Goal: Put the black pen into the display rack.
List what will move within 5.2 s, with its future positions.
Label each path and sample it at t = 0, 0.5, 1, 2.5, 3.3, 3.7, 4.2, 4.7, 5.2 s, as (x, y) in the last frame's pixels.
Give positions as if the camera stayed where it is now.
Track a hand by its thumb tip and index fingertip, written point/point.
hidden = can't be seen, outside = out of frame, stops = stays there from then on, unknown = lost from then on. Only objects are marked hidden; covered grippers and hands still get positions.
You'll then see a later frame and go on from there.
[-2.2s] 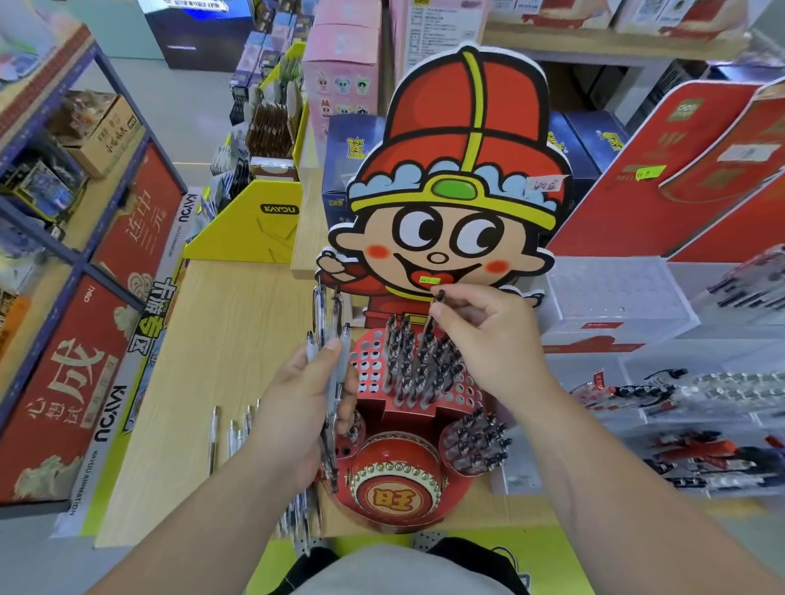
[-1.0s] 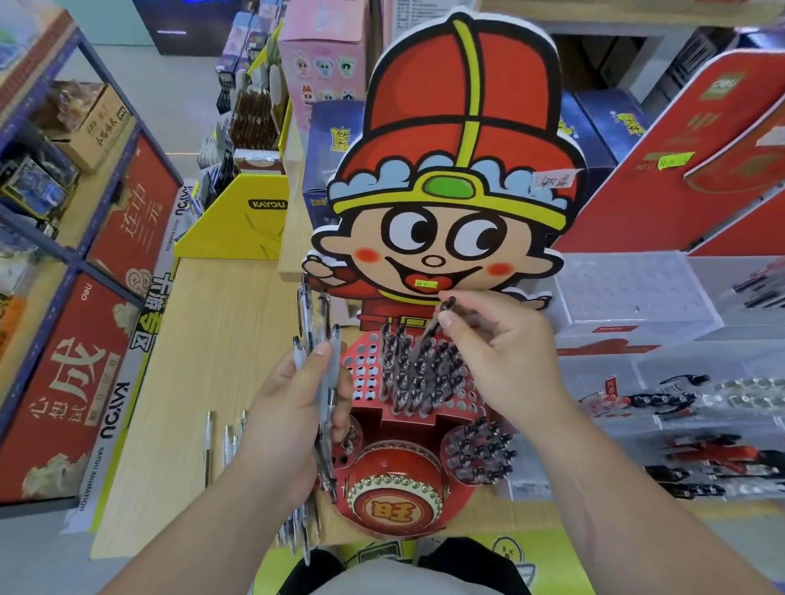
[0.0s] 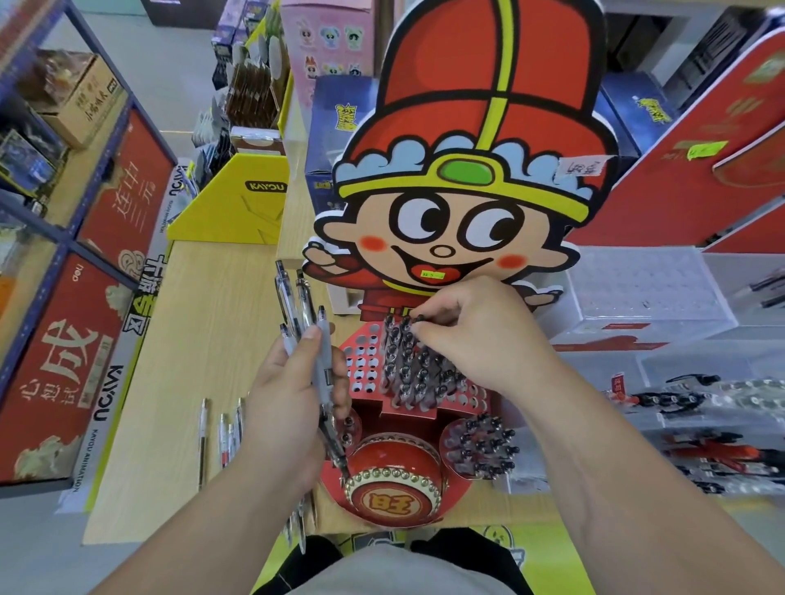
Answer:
bunch of black pens: (313, 353) (312, 355) (318, 372) (355, 347) (352, 350) (340, 359) (339, 350) (341, 358) (340, 358)
black pen: hidden hidden hidden (460, 375) (518, 340) (525, 298) (459, 323) (448, 326) (439, 327)
left hand: (311, 326)/(330, 331) (312, 331)/(331, 336) (327, 346)/(346, 355) (385, 339)/(386, 343) (376, 337)/(383, 347) (353, 336)/(371, 343) (346, 346)/(363, 344) (347, 350)/(363, 353) (347, 352)/(363, 350)
right hand: (412, 319)/(406, 314) (418, 320)/(420, 329) (415, 326)/(415, 326) (523, 382)/(525, 385) (515, 329)/(523, 246) (552, 270)/(591, 238) (462, 312)/(468, 296) (448, 319)/(450, 311) (433, 325)/(435, 319)

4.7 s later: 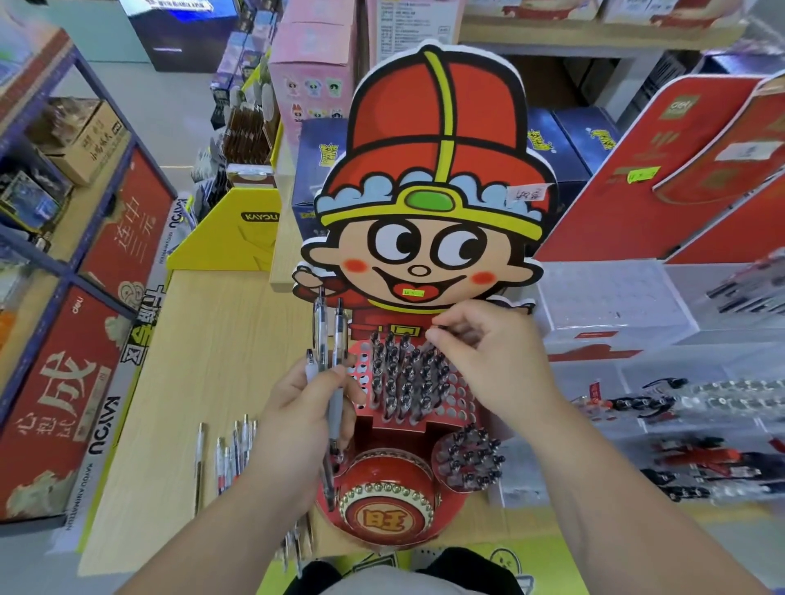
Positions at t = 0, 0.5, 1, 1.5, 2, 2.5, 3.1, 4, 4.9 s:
bunch of black pens: (330, 374) (329, 374) (328, 382) (375, 389) (382, 369) (336, 361) (329, 359) (331, 368) hidden
black pen: hidden hidden hidden (425, 368) (482, 343) (467, 338) (446, 346) (435, 353) hidden
left hand: (335, 366)/(351, 369) (335, 368)/(350, 366) (339, 372)/(351, 382) (412, 400)/(412, 395) (402, 364)/(417, 371) (341, 353)/(371, 364) (336, 353)/(362, 363) (338, 356)/(359, 367) (444, 370)/(432, 402)
right hand: (430, 333)/(431, 326) (415, 339)/(417, 334) (421, 342)/(413, 327) (431, 344)/(430, 352) (521, 306)/(522, 297) (470, 334)/(466, 309) (446, 341)/(434, 330) (427, 345)/(425, 350) (469, 327)/(465, 344)

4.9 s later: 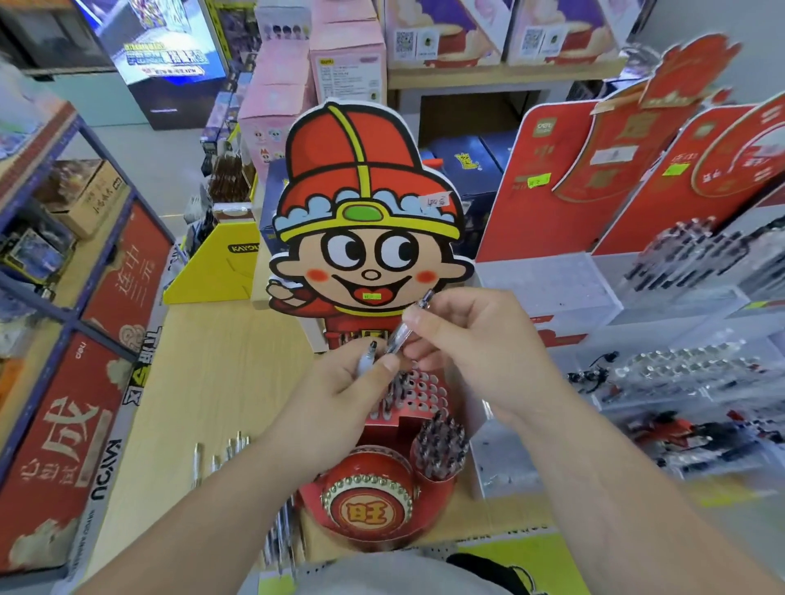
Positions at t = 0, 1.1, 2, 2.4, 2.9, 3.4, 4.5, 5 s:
black pen: (406, 328) (420, 343) (408, 348) (410, 346) (409, 349) hidden hidden hidden
black pen: (367, 361) (323, 354) (314, 356) (316, 358) (317, 358) (302, 368) (397, 319) (371, 372)
left hand: (391, 352)/(386, 383) (344, 335)/(351, 335) (331, 341)/(345, 342) (336, 343)/(348, 339) (338, 342)/(350, 341) (293, 327)/(309, 342) (341, 339)/(341, 348) (303, 376)/(306, 378)
right hand: (407, 313)/(406, 329) (419, 342)/(414, 327) (407, 350)/(401, 336) (409, 351)/(402, 335) (410, 356)/(396, 341) (418, 325)/(412, 306) (441, 311)/(431, 298) (402, 351)/(393, 335)

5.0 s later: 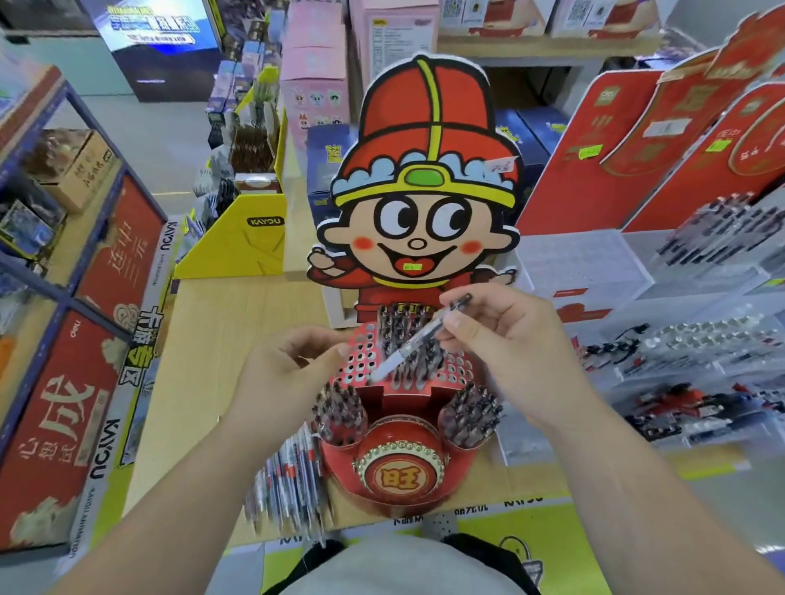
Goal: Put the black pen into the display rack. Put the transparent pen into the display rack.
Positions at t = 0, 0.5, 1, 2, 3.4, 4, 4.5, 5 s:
black pen: (420, 339) (356, 422) (342, 427) (338, 432) hidden hidden hidden hidden
pile of transparent pens: (288, 481) (288, 481) (288, 481) (288, 481) (288, 481) (268, 460) (256, 453) (236, 427)
left hand: (344, 344)/(350, 346) (320, 408)/(325, 379) (310, 419)/(316, 397) (314, 414)/(317, 398) (228, 457)/(222, 449) (202, 461)/(200, 441) (237, 448)/(232, 437) (235, 426)/(227, 411)
right hand: (450, 319)/(443, 303) (371, 420)/(364, 395) (346, 431)/(346, 408) (339, 440)/(336, 419) (279, 499)/(290, 485) (269, 486)/(325, 466) (266, 473)/(316, 447) (254, 443)/(288, 421)

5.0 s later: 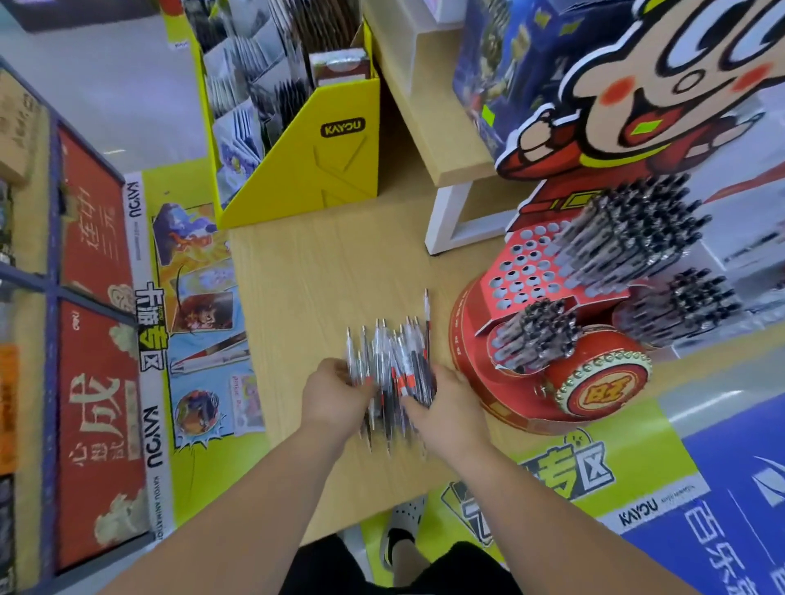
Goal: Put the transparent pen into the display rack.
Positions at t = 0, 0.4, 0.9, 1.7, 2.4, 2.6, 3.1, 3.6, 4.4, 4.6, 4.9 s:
bunch of transparent pens: hidden hidden hidden hidden (367, 358) (358, 369) (344, 389) (341, 391) (360, 430) (363, 437) (400, 456)
transparent pen with orange band: hidden hidden hidden hidden hidden hidden (431, 385) (427, 386) (469, 344) (479, 366) (543, 394)
left hand: (373, 379)/(351, 366) (369, 374)/(348, 365) (367, 368)/(342, 355) (366, 382)/(360, 381) (391, 344)/(393, 351) (379, 354)/(383, 355) (362, 370)/(357, 352) (361, 366)/(354, 351) (403, 433)/(411, 426) (410, 443)/(407, 441) (447, 467)/(440, 456)
right hand: (407, 391)/(428, 362) (398, 372)/(420, 358) (391, 367)/(423, 350) (409, 377)/(423, 379) (375, 384)/(377, 363) (358, 401)/(365, 367) (422, 392)/(437, 394) (420, 399)/(429, 390) (431, 364)/(421, 358) (446, 377)/(442, 389) (513, 404)/(499, 403)

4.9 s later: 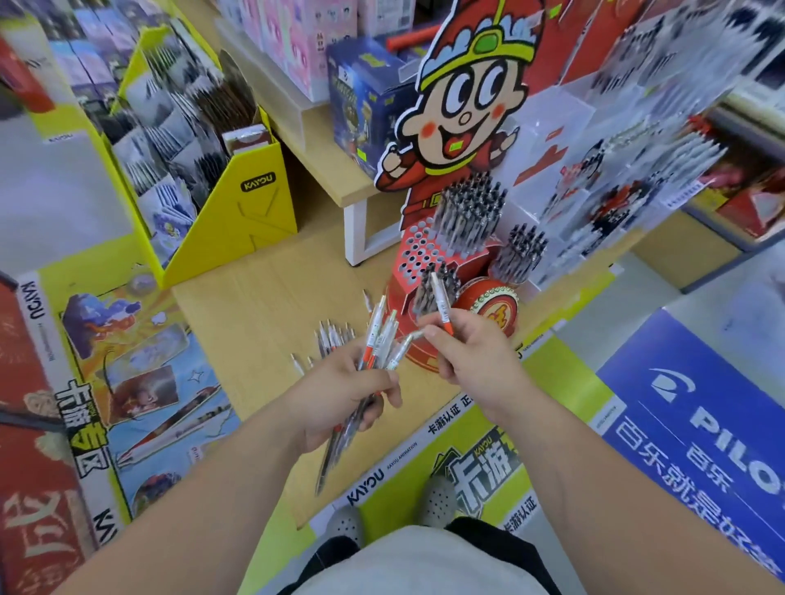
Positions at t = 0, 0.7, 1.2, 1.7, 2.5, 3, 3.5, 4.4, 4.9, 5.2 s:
bunch of transparent pens: (365, 380) (560, 350) (640, 328) (623, 257) (582, 148) (558, 157) (536, 166) (550, 168) (548, 172) (559, 170)
transparent pen with orange band: (444, 313) (624, 300) (722, 284) (690, 212) (674, 45) (591, 32) (563, 43) (533, 69) (540, 65) (548, 64)
left hand: (397, 377)/(392, 372) (597, 359)/(586, 340) (680, 345)/(651, 333) (657, 268)/(642, 259) (600, 102)/(575, 119) (550, 113)/(538, 118) (525, 122)/(518, 132) (548, 123)/(531, 136) (544, 131)/(531, 140) (553, 131)/(548, 136)
right hand: (428, 326)/(420, 328) (599, 321)/(591, 319) (690, 312)/(688, 313) (662, 222)/(678, 251) (657, 46)/(657, 48) (577, 37)/(581, 30) (554, 39)/(551, 39) (526, 76)/(522, 81) (528, 71)/(539, 93) (529, 70)/(546, 92)

